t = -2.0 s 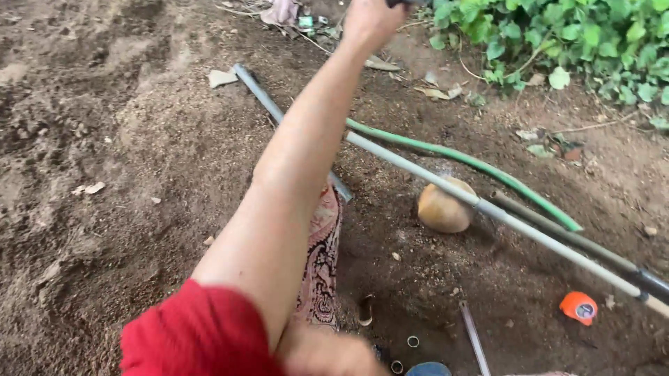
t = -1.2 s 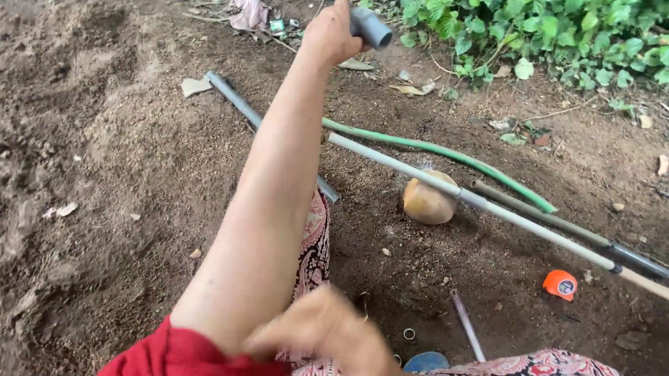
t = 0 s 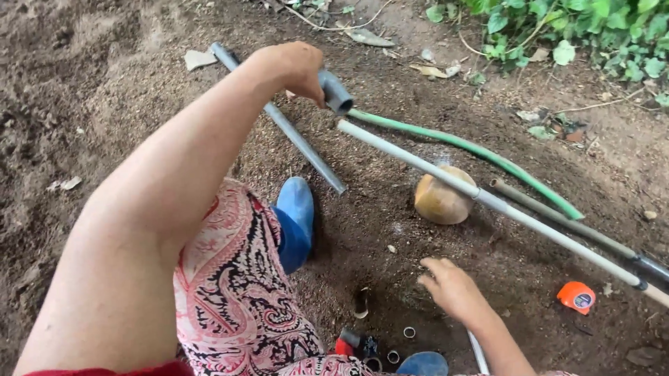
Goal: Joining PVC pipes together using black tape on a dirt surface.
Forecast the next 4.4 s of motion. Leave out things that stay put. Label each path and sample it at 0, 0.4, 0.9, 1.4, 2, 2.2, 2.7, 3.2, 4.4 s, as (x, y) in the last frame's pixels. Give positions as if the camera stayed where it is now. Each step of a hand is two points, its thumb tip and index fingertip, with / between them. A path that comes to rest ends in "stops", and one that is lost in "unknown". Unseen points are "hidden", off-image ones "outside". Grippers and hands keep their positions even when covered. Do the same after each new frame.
grey PVC elbow fitting: (332, 90) (329, 100) (314, 119) (317, 123) (347, 139) (346, 139) (342, 131) (343, 137) (360, 146)
short pale PVC pipe with coupling: (418, 164) (418, 164) (418, 164) (407, 165) (417, 174) (416, 174) (419, 178) (427, 178) (448, 196)
long pipe with taped joints: (596, 259) (596, 259) (596, 259) (561, 249) (564, 254) (562, 253) (570, 260) outside outside
left hand: (316, 110)/(306, 91) (313, 119)/(307, 97) (304, 127)/(290, 122) (313, 125)/(297, 122) (345, 136)/(333, 123) (342, 140)/(335, 121) (328, 142)/(333, 118) (327, 142)/(326, 128) (352, 162)/(350, 134)
right hand: (424, 280)/(422, 262) (466, 252)/(465, 234) (487, 229)/(494, 190) (476, 222)/(482, 194) (473, 218)/(472, 200) (474, 218)/(472, 200) (479, 223)/(476, 205) (479, 226)/(488, 199) (503, 240)/(498, 231)

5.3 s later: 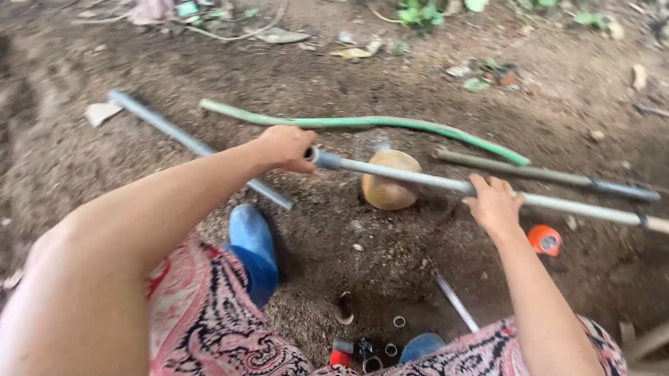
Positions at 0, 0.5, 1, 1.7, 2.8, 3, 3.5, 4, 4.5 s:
grey PVC elbow fitting: (322, 158) (317, 157) (313, 151) (302, 147) (271, 150) (268, 162) (281, 163) stops
short pale PVC pipe with coupling: (406, 175) (404, 177) (401, 170) (396, 169) (381, 181) (380, 197) (394, 188) (355, 177) (292, 182)
long pipe with taped joints: (591, 211) (576, 210) (585, 209) (558, 203) (583, 214) (626, 218) outside outside outside
left hand: (315, 174)/(304, 146) (314, 173)/(304, 144) (307, 166)/(295, 140) (300, 161)/(289, 137) (262, 151)/(256, 138) (283, 149)/(280, 128) (351, 198)/(350, 184) (392, 196)/(392, 179) (421, 209)/(421, 192)
right hand: (471, 202)/(473, 179) (470, 199)/(471, 182) (464, 195)/(468, 173) (465, 193)/(464, 174) (461, 200)/(463, 173) (461, 203)/(463, 182) (452, 204)/(459, 190) (434, 205)/(442, 189) (445, 215)/(442, 186)

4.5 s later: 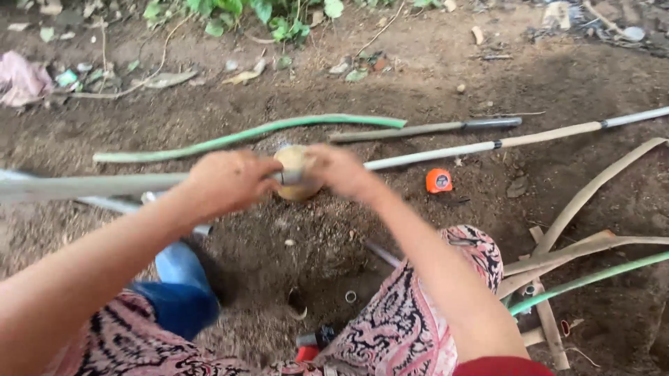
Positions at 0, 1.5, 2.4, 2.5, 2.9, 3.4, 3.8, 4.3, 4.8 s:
short pale PVC pipe with coupling: (136, 185) (263, 163) (280, 165) (279, 163) (278, 163) (278, 161) (277, 159) (284, 167) (291, 164)
long pipe with taped joints: (517, 140) (566, 110) (561, 116) (563, 114) stops
left hand: (272, 177)/(276, 165) (331, 153)/(334, 141) (347, 151)/(350, 138) (348, 150)/(351, 138) (348, 149)/(352, 138) (347, 146)/(352, 136) (353, 144)/(354, 136) (364, 150)/(364, 141) (368, 149)/(369, 139)
right hand: (295, 175)/(295, 155) (430, 129)/(431, 135) (411, 129)/(406, 136) (410, 129)/(405, 136) (411, 127)/(405, 135) (409, 128)/(405, 136) (406, 127)/(406, 138) (407, 127)/(405, 136) (418, 125)/(405, 136)

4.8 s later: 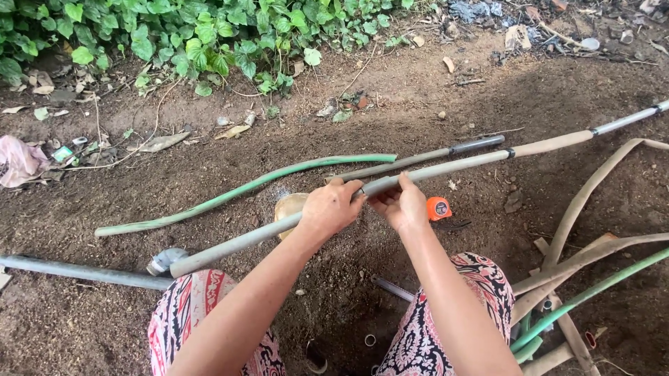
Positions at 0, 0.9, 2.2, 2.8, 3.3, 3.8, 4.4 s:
short pale PVC pipe with coupling: (286, 223) (281, 225) (283, 223) (271, 228) stops
long pipe with taped joints: (544, 145) (542, 143) (519, 152) (540, 144) (551, 142) (537, 146) (530, 150)
left hand: (361, 198)/(360, 187) (359, 202)/(359, 189) (341, 208)/(343, 196) (334, 214)/(336, 196) (332, 214)/(336, 198) stops
right hand: (405, 168)/(394, 178) (398, 172)/(393, 181) (358, 195)/(362, 199) (359, 191)/(357, 201) (359, 191)/(359, 202) (359, 194)/(359, 204) (358, 203)/(361, 206)

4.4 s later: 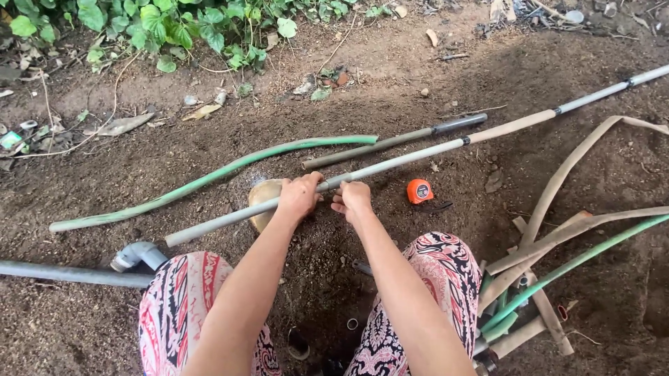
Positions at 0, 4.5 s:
short pale PVC pipe with coupling: (255, 210) (262, 191)
long pipe with taped joints: (517, 124) (503, 122)
long thin metal blade: (363, 268) (388, 265)
left hand: (315, 197)/(317, 181) (189, 160)/(182, 145)
right hand: (344, 182)/(347, 185) (423, 288)/(425, 282)

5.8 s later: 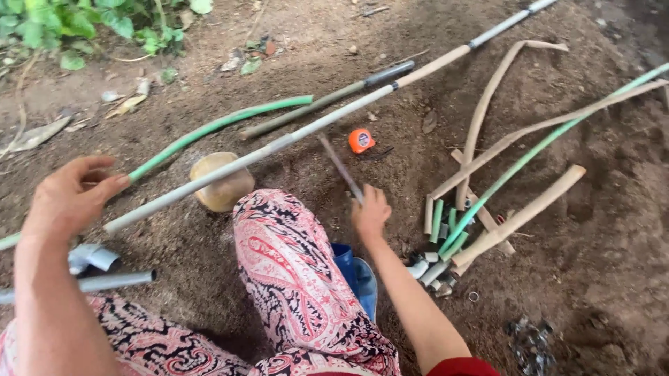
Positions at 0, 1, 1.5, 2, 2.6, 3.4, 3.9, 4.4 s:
long thin metal blade: (342, 169) (365, 212) (365, 212) (365, 212) (365, 212) hidden hidden hidden
right hand: (352, 204)/(366, 187) (380, 316)/(378, 311) (431, 341)/(432, 332) outside (548, 182)/(546, 172) (277, 105)/(281, 102) (243, 89)/(242, 81) (238, 69)/(233, 60)

